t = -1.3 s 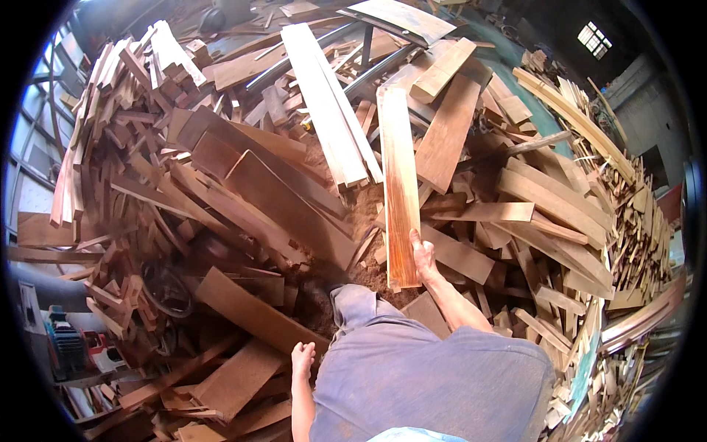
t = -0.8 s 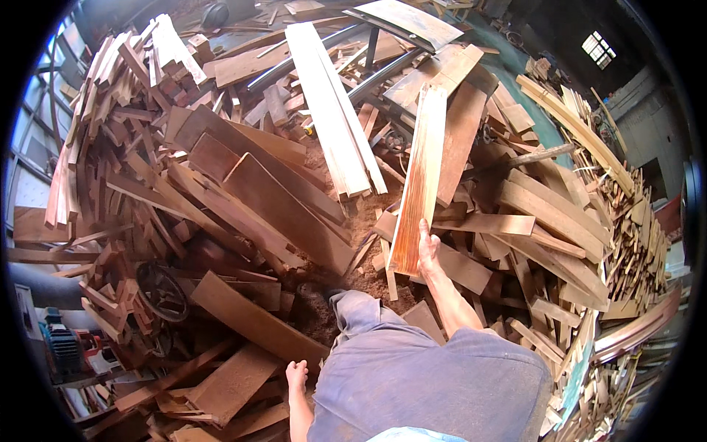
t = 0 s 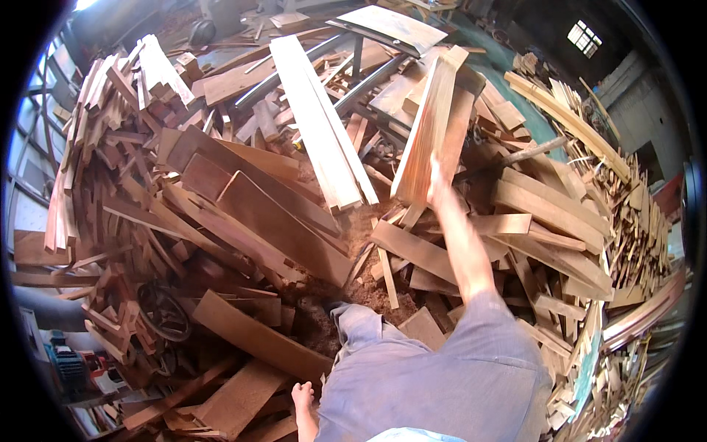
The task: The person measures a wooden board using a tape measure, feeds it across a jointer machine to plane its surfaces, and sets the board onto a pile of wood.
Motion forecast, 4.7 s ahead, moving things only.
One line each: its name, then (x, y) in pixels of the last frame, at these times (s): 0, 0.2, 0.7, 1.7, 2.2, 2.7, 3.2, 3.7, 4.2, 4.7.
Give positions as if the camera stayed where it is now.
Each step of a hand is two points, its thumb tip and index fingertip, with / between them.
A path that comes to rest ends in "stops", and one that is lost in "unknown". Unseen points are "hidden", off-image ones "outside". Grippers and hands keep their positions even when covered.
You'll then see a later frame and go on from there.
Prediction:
light orange-grained wooden board: (426, 130) (426, 80) (431, 74) stops
left hand: (311, 377)/(306, 382) (308, 376)/(304, 381) (328, 378)/(324, 388) (341, 400)/(345, 402) (379, 387)/(385, 384) (389, 327)/(392, 320) (374, 320)/(373, 316) (392, 326)/(393, 319) (344, 312)/(342, 303) (366, 319)/(363, 314)
right hand: (442, 149)/(430, 157) (434, 120)/(436, 132) (382, 279)/(382, 284) (363, 327)/(368, 320) (325, 298)/(328, 293) (251, 339)/(250, 339) (332, 386)/(332, 386) (357, 401)/(354, 400) (336, 400)/(338, 398) (358, 425)/(361, 422)

